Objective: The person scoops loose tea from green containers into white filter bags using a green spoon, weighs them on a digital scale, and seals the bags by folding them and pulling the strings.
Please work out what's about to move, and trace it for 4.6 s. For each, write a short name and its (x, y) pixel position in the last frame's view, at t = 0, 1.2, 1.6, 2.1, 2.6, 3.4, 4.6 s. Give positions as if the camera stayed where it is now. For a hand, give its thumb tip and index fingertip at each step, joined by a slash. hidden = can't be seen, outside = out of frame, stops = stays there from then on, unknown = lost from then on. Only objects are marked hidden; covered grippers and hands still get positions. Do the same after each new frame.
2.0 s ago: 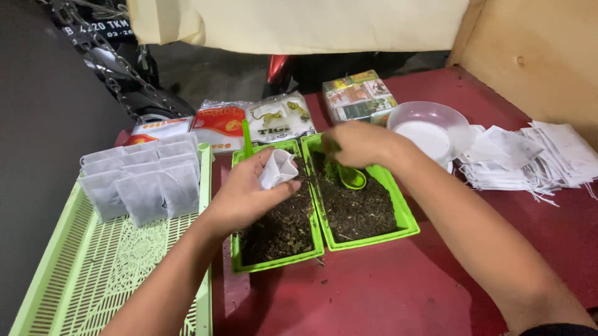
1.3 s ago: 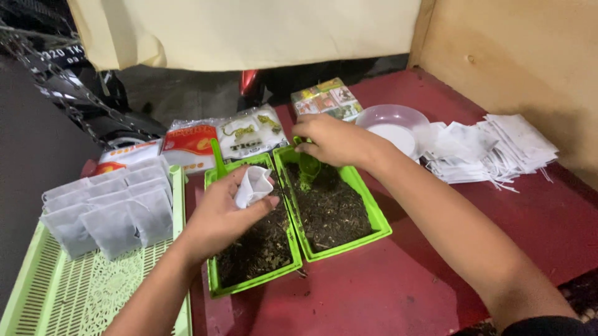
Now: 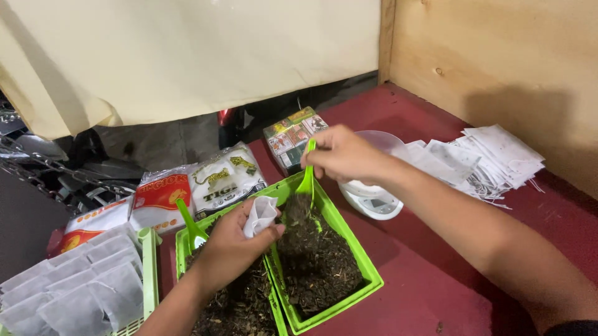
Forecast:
green plastic spoon: (306, 183) (287, 181) (290, 207) (295, 216) (300, 166) (276, 174) (295, 167)
white filter bag: (261, 217) (262, 215) (267, 217) (267, 218) (272, 221) (269, 217) (273, 223)
left hand: (283, 228)/(281, 215) (284, 228)/(283, 213) (289, 233)/(288, 219) (287, 233)/(287, 221) (291, 236)/(293, 226) (286, 231)/(285, 213) (290, 241)/(290, 219)
right hand: (309, 158)/(303, 166) (287, 168)/(283, 166) (289, 204)/(290, 214) (293, 189)/(288, 199) (311, 136)/(308, 143) (284, 158)/(277, 158) (303, 134)/(302, 140)

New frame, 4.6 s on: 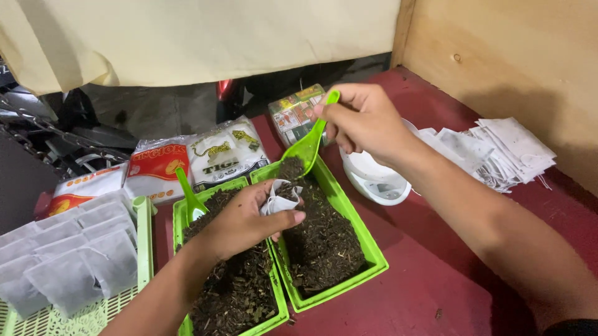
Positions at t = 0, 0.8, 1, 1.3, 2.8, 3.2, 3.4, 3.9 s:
green plastic spoon: (308, 143) (305, 181) (313, 199) (307, 204) (301, 206) (314, 143) (298, 144) (319, 187)
white filter bag: (280, 200) (276, 195) (276, 192) (274, 191) (268, 188) (270, 190) (271, 192) (269, 186)
left hand: (298, 219)/(298, 198) (292, 210)/(291, 191) (292, 208)/(291, 188) (292, 207)/(289, 190) (289, 202)/(284, 185) (289, 207)/(285, 190) (294, 201)/(290, 181) (287, 198)/(286, 192)
right hand: (320, 107)/(318, 114) (305, 167)/(293, 170) (309, 180)/(304, 186) (307, 179)/(299, 184) (294, 181)/(295, 185) (325, 112)/(319, 120) (308, 119)/(307, 124) (317, 157)/(311, 164)

